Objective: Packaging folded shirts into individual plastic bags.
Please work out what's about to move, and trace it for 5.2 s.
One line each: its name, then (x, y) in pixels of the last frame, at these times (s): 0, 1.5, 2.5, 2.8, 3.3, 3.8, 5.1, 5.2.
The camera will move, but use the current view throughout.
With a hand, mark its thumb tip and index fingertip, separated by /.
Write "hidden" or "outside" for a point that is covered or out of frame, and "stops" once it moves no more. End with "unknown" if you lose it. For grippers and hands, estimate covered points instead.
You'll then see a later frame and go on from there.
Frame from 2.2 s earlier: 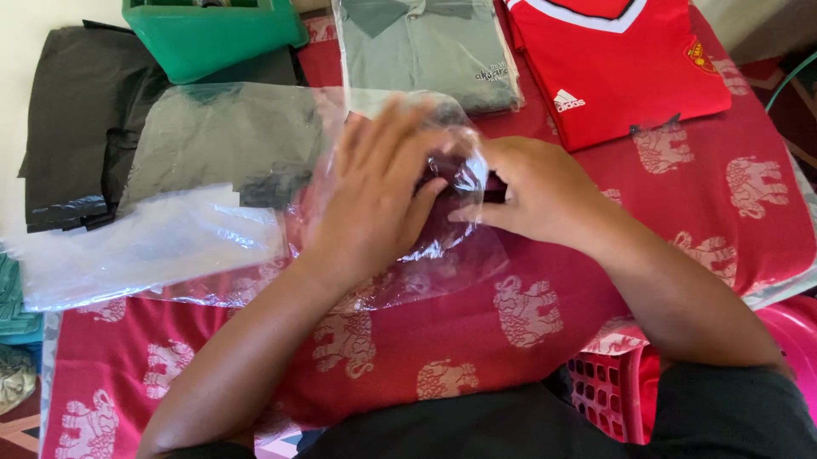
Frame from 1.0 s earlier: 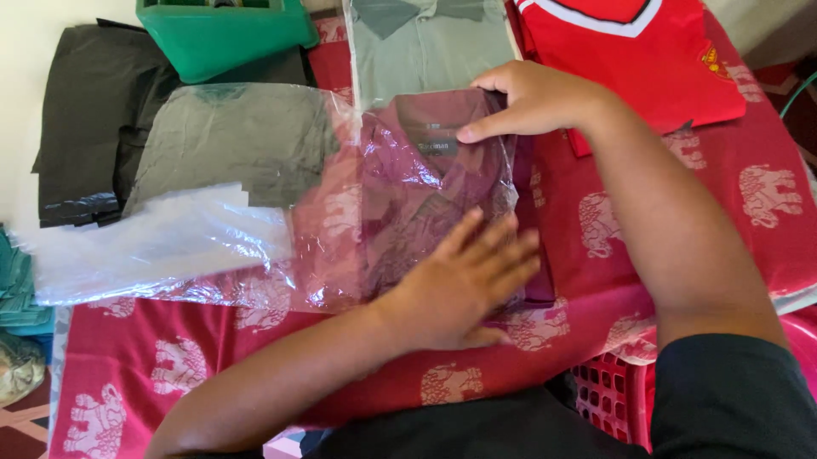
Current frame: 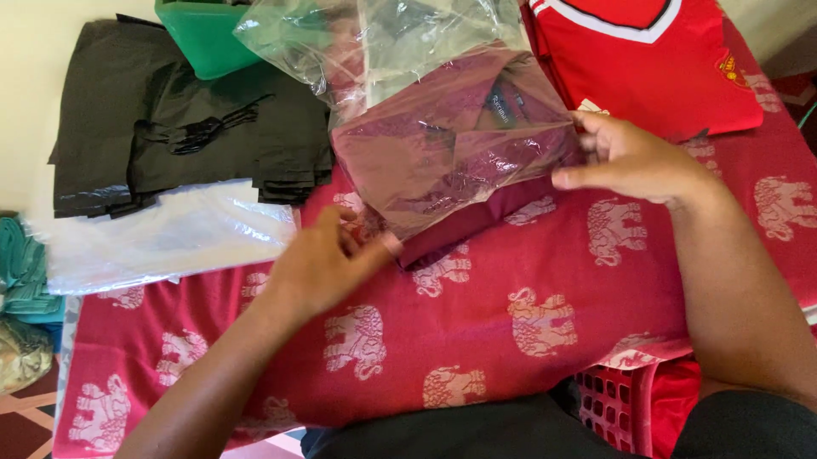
folded maroon polo shirt: (453, 153) (421, 122) (426, 188) (421, 165) (425, 172) (417, 211) stops
clear plastic bag: (415, 89) (406, 84) (410, 140) (407, 122) (414, 155) (404, 217) (419, 203) (421, 208)
left hand: (395, 245)/(352, 232) (307, 187)/(297, 196) (335, 237)/(338, 231) (325, 199)/(324, 193) (305, 290)/(312, 295) (317, 234)/(324, 206) (388, 79)/(361, 35) (388, 82)/(360, 39)
right hand: (564, 183)/(548, 121) (524, 165)/(523, 198) (502, 244)/(501, 228) (499, 199)/(500, 177) (554, 253)/(522, 202) (491, 219)/(477, 174) (395, 77)/(417, 24) (395, 77)/(416, 28)

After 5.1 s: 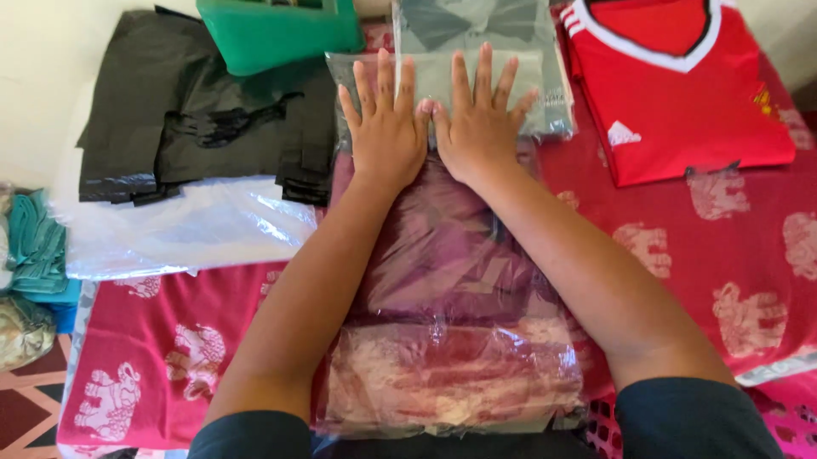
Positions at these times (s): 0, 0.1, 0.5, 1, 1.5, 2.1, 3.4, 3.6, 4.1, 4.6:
folded maroon polo shirt: (440, 233) (440, 233) (440, 233) (440, 233) (440, 233) (440, 233) (442, 244) (445, 228) (424, 130) (436, 258)
clear plastic bag: (444, 229) (445, 234) (444, 232) (443, 233) (445, 231) (442, 243) (449, 268) (452, 266) (449, 135) (445, 322)
left hand: (426, 106)/(403, 61) (425, 108)/(402, 64) (424, 111)/(401, 72) (424, 112)/(403, 78) (392, 82)/(380, 68) (310, 264)/(298, 263) (323, 313)/(336, 328) (307, 283)/(305, 313) (128, 18)/(179, 73) (271, 329)/(293, 328)
right hand: (434, 105)/(461, 56) (433, 105)/(459, 59) (432, 109)/(455, 63) (432, 110)/(454, 68) (426, 105)/(459, 65) (543, 227)/(558, 205) (552, 314)/(543, 319) (571, 273)/(553, 277) (714, 63)/(675, 76) (632, 284)/(598, 272)

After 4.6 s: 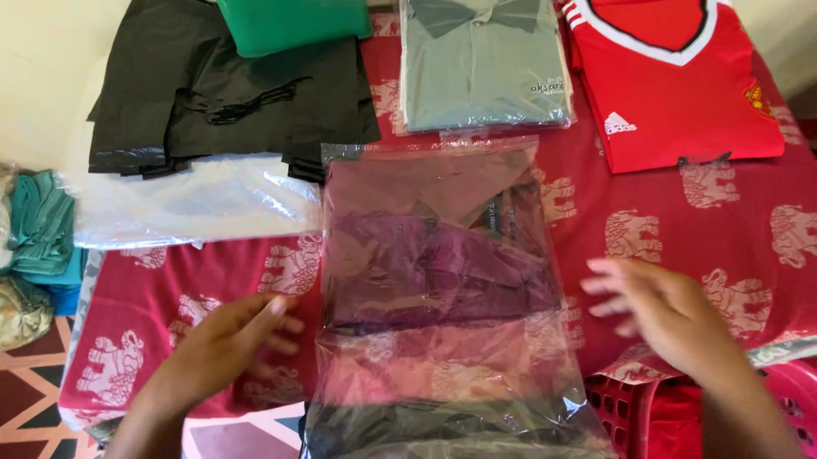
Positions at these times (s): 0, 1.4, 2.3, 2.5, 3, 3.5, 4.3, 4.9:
folded maroon polo shirt: (437, 242) (436, 80) (440, 81) (440, 81) (440, 81) (433, 93) (438, 101) (437, 98)
clear plastic bag: (444, 303) (436, 165) (444, 174) (445, 179) (437, 170) (445, 189) stops
left hand: (277, 305)/(297, 307) (361, 144)/(355, 156) (365, 253)/(342, 217) (342, 318)/(330, 263) (281, 236)/(279, 241) (413, 42)/(392, 11) (386, 48)/(374, 31) (332, 152)/(327, 144)
right hand: (623, 268)/(592, 257) (520, 132)/(526, 148) (529, 230)/(526, 223) (551, 295)/(548, 259) (593, 245)/(646, 149) (429, 47)/(446, 13) (474, 44)/(495, 7) (531, 129)/(537, 122)

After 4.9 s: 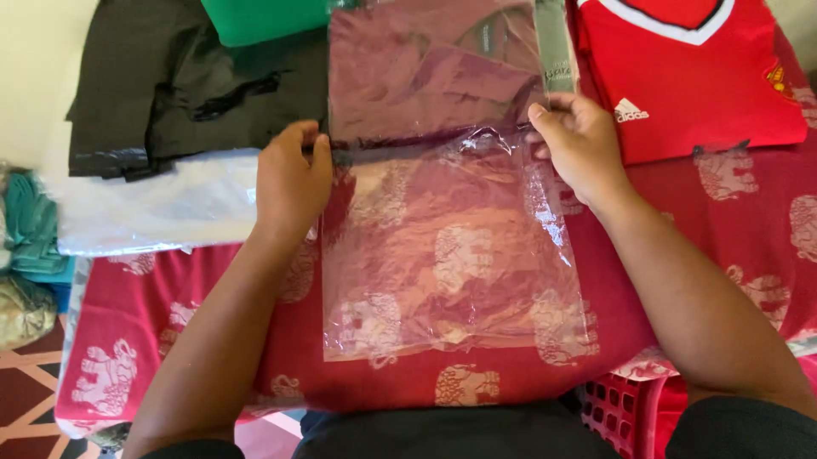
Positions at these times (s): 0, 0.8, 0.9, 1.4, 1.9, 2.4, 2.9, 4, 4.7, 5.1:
folded maroon polo shirt: (434, 74) (431, 74) (432, 75) (431, 79) (429, 94) (428, 117) (421, 107) (427, 219) (441, 185) (443, 192)
clear plastic bag: (444, 172) (438, 174) (441, 176) (440, 180) (438, 193) (434, 219) (427, 213) (430, 186) (428, 189) (440, 200)
left hand: (323, 136)/(317, 127) (326, 129)/(328, 148) (321, 135)/(319, 150) (328, 144)/(324, 161) (329, 175)/(326, 186) (322, 198)/(325, 212) (318, 187)/(320, 207) (201, 155)/(220, 152) (262, 82)/(332, 136) (341, 267)/(331, 234)
right hand: (536, 106)/(542, 98) (526, 113)/(527, 130) (528, 116)/(530, 132) (529, 117)/(527, 139) (533, 155)/(534, 168) (529, 181)/(531, 197) (521, 169)/(521, 180) (678, 85)/(655, 90) (566, 66)/(521, 107) (553, 230)/(563, 170)

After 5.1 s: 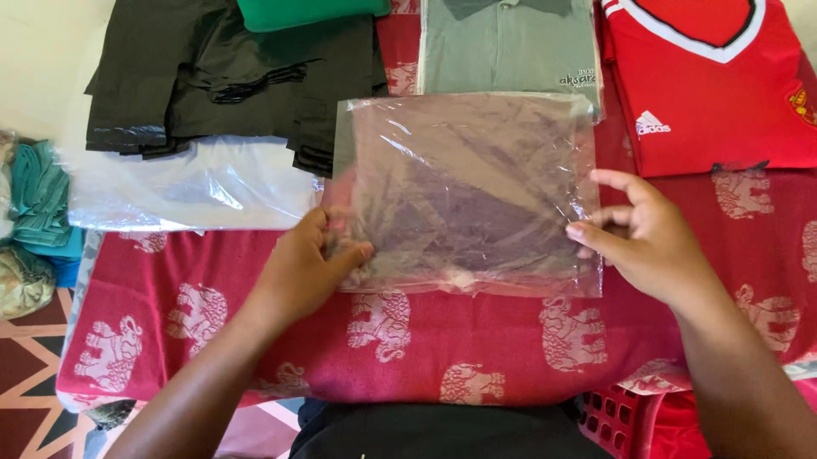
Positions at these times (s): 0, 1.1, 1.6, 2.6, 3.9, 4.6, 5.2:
left hand: (364, 253)/(354, 219) (349, 271)/(347, 256) (337, 267)/(343, 267) (339, 273)/(345, 275) (339, 222)/(339, 227) (338, 218)/(343, 215) (329, 221)/(331, 222)
right hand: (577, 231)/(591, 172) (592, 260)/(623, 208) (588, 269)/(604, 222) (590, 270)/(601, 224) (592, 220)/(587, 222) (587, 222)/(578, 223) (596, 229)/(585, 223)

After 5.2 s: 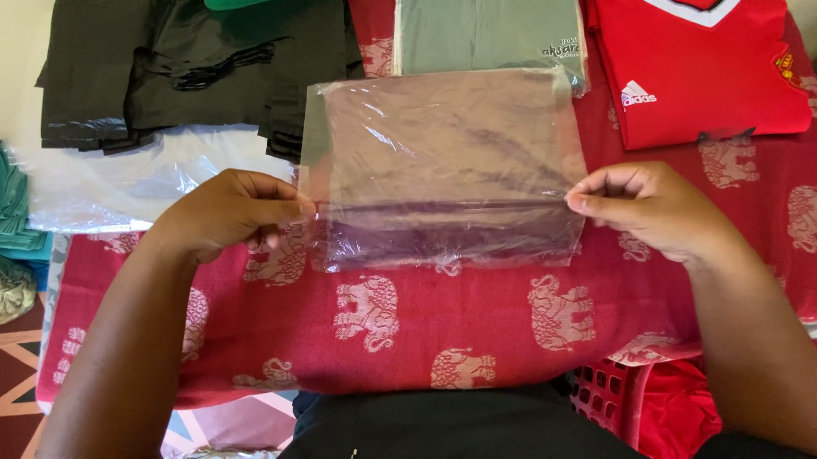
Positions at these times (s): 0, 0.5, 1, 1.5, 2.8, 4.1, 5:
left hand: (301, 213)/(304, 215) (269, 148)/(277, 152) (288, 155)/(280, 145) (313, 208)/(317, 201) (313, 227)/(323, 233) (322, 241)/(305, 261) (441, 267)/(452, 206)
right hand: (578, 207)/(567, 200) (619, 142)/(605, 129) (605, 139)/(603, 140) (571, 198)/(565, 173) (579, 203)/(570, 203) (581, 221)/(588, 194) (585, 222)/(592, 196)

